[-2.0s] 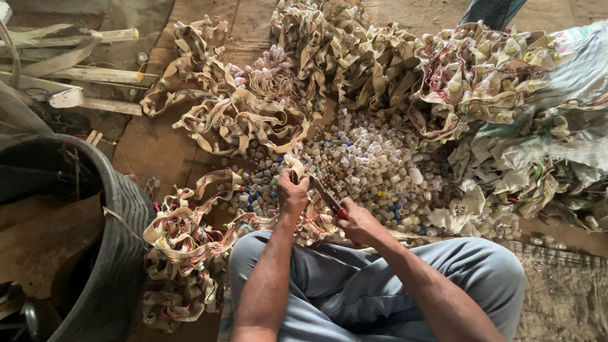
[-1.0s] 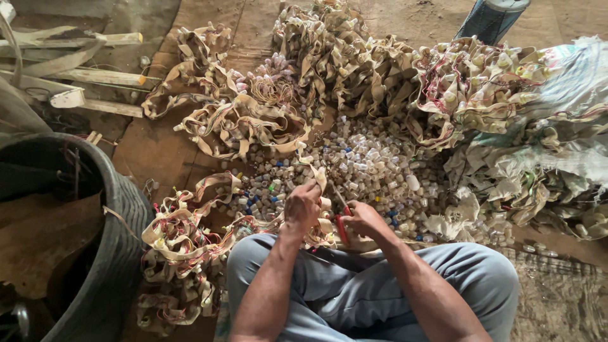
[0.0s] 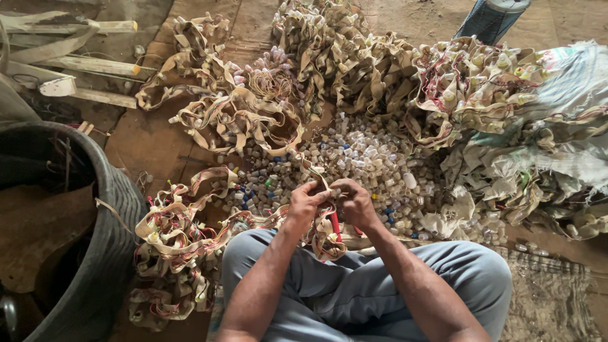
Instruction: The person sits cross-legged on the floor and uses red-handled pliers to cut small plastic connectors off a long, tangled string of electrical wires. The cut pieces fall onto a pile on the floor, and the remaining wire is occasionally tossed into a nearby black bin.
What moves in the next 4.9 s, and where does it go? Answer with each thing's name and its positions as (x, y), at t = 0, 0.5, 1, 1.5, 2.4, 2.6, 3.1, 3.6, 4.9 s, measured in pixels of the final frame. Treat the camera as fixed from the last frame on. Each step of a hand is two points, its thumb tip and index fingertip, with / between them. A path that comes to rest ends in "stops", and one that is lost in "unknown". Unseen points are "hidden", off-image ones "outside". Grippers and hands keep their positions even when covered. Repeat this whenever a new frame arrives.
red-handled pliers: (340, 219) (340, 219) (340, 219) (340, 219) (335, 213) (337, 205) (326, 198) stops
long tangled beige strip of wires with connectors: (324, 190) (326, 190) (325, 190) (322, 189) (301, 183) (297, 180) (285, 175) stops
left hand: (328, 191)/(329, 184) (331, 191)/(331, 186) (328, 190)/(329, 184) (327, 188)/(320, 180) (315, 185)/(309, 184) (310, 182)/(303, 181) (295, 172)/(296, 173) (296, 174)/(294, 174) (299, 174)/(293, 169)
right hand: (338, 196)/(333, 186) (339, 194)/(334, 191) (351, 186)/(354, 171) (340, 193)/(336, 188) (341, 218)/(352, 206) (338, 212)/(342, 214) (340, 218)/(341, 216) (339, 219)/(337, 216) (324, 212)/(331, 217)

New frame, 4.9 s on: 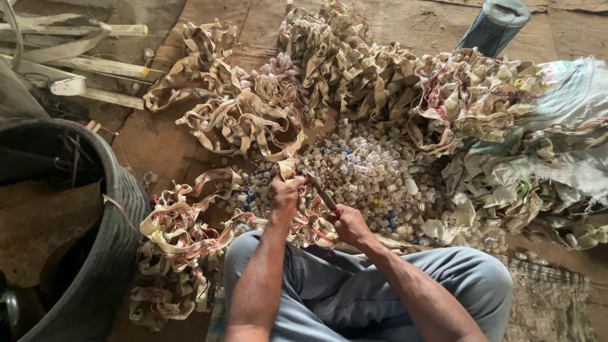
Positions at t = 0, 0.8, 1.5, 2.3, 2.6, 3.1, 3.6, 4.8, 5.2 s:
red-handled pliers: (328, 200) (342, 211) (343, 220) (343, 220) (343, 220) (343, 220) (343, 220) (339, 194) (327, 210)
long tangled beige strip of wires with connectors: (290, 177) (313, 185) (327, 191) (331, 192) (332, 191) (330, 191) (321, 191) (296, 178) (291, 177)
left hand: (303, 178)/(296, 172) (314, 197)/(321, 191) (336, 196)/(341, 198) (328, 191)/(333, 196) (327, 191)/(331, 194) (327, 189)/(331, 190) (329, 191)/(317, 179) (304, 178)/(292, 175) (302, 180)/(289, 174)
right hand: (326, 215)/(332, 221) (342, 210)/(347, 209) (337, 197)/(335, 189) (341, 190)/(338, 192) (344, 194)/(341, 189) (339, 193)/(336, 190) (342, 189)/(339, 195) (343, 209)/(341, 208) (339, 234)/(340, 229)

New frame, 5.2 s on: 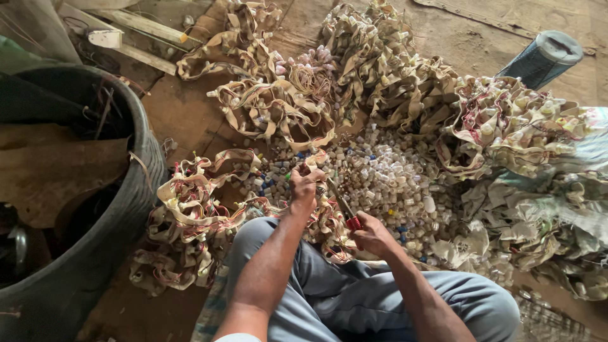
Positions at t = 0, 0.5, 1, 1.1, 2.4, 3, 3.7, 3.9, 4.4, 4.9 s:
red-handled pliers: (346, 209) (346, 207) (345, 202) (357, 205) (367, 224) stops
long tangled beige strip of wires with connectors: (312, 169) (315, 168) (316, 170) (317, 171) (358, 203) (351, 198) (350, 196) stops
left hand: (323, 175)/(310, 166) (326, 175)/(314, 165) (326, 175)/(313, 165) (322, 178)/(312, 169) (351, 222)/(361, 219) (354, 197)/(358, 199) (351, 192)/(354, 194) stops
right hand: (351, 234)/(352, 230) (348, 230)/(352, 227) (340, 221)/(347, 216) (349, 210)/(354, 210) (370, 193)/(361, 191) (359, 202)/(358, 198) (360, 202)/(360, 196) (362, 197)/(359, 193) (377, 203)/(368, 192) (359, 198)/(355, 195)

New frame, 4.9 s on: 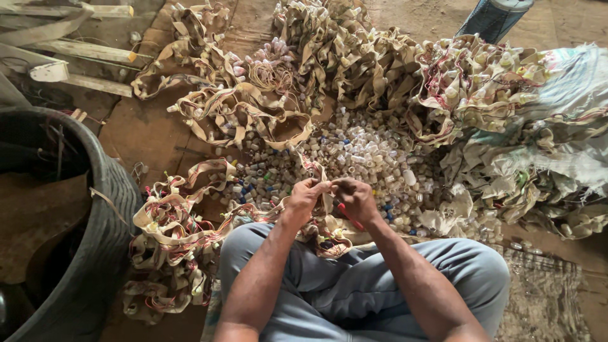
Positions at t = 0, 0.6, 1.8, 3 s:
red-handled pliers: (348, 214) (348, 214) (321, 195) (331, 185)
long tangled beige strip of wires with connectors: (324, 185) (306, 181) (278, 172) (281, 172)
left hand: (327, 182)/(329, 184) (321, 181)/(318, 179) (290, 163)/(284, 168) (294, 164)/(286, 159)
right hand: (334, 188)/(331, 185) (340, 192)/(348, 191) (334, 222)/(329, 217) (325, 201)/(327, 208)

